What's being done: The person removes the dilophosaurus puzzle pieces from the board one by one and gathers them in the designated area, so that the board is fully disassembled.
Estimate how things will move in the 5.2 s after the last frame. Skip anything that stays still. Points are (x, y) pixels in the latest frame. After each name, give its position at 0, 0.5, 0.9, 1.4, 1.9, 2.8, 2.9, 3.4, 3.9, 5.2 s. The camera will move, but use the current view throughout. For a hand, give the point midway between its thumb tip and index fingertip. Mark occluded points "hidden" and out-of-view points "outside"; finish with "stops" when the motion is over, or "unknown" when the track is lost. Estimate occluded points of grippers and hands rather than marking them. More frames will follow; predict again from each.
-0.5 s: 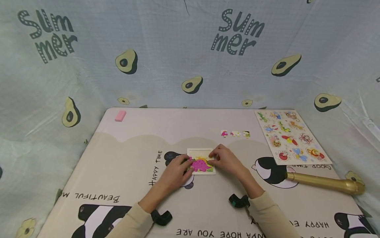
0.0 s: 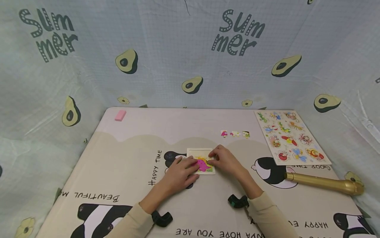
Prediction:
yellow and green puzzle piece: (208, 160) (208, 160) (209, 160) (209, 160) (208, 159) (208, 156) (209, 155) (217, 147) (229, 141) (245, 142)
left hand: (197, 171) (198, 171) (199, 171) (204, 175) (204, 176) (204, 175) (202, 173) (199, 171) stops
right hand: (206, 160) (207, 160) (208, 158) (207, 157) (208, 158) (210, 154) (211, 152) (218, 145) (230, 141) (247, 143)

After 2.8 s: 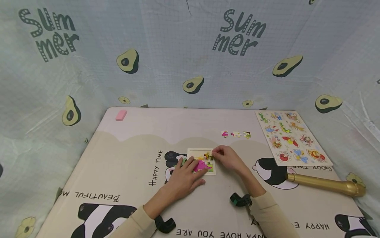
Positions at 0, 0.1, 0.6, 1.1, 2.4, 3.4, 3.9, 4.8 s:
yellow and green puzzle piece: (208, 156) (210, 155) (218, 147) (229, 141) (246, 142) stops
right hand: (210, 154) (212, 152) (219, 145) (231, 141) (248, 143) (245, 142) (245, 142) (222, 140)

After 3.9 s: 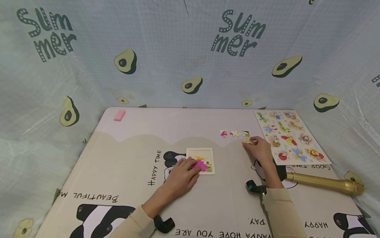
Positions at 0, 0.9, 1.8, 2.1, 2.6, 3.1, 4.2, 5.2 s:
pink and yellow puzzle piece: (200, 160) (200, 160) (200, 160) (200, 161) (200, 160) (200, 160) (212, 149) (234, 140)
right hand: (245, 141) (222, 140) (202, 157) (200, 160) (200, 160) (200, 159) (212, 147) (234, 140)

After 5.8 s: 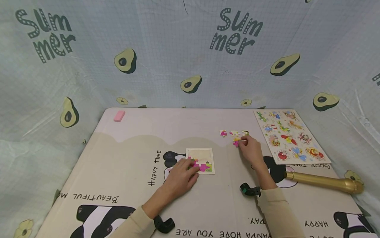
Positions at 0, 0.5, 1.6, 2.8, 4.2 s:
right hand: (238, 141) (237, 144) (235, 142) (209, 144) (192, 160)

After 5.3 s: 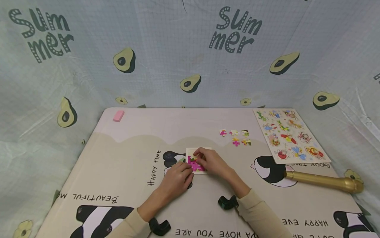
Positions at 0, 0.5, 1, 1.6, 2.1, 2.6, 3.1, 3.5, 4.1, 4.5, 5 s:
pink and green dinosaur neck puzzle piece: (191, 159) (192, 158) (199, 152) (213, 143) (223, 141) stops
right hand: (193, 158) (193, 157) (201, 149) (215, 141) (224, 139) (227, 139) (226, 142) (224, 143) (223, 140) (220, 140) (213, 148)

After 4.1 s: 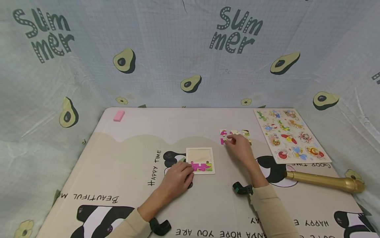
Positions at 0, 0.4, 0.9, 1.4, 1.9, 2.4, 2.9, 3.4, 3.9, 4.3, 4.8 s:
right hand: (224, 140) (221, 140) (214, 148) (209, 160) (206, 167) (206, 167) (207, 167) stops

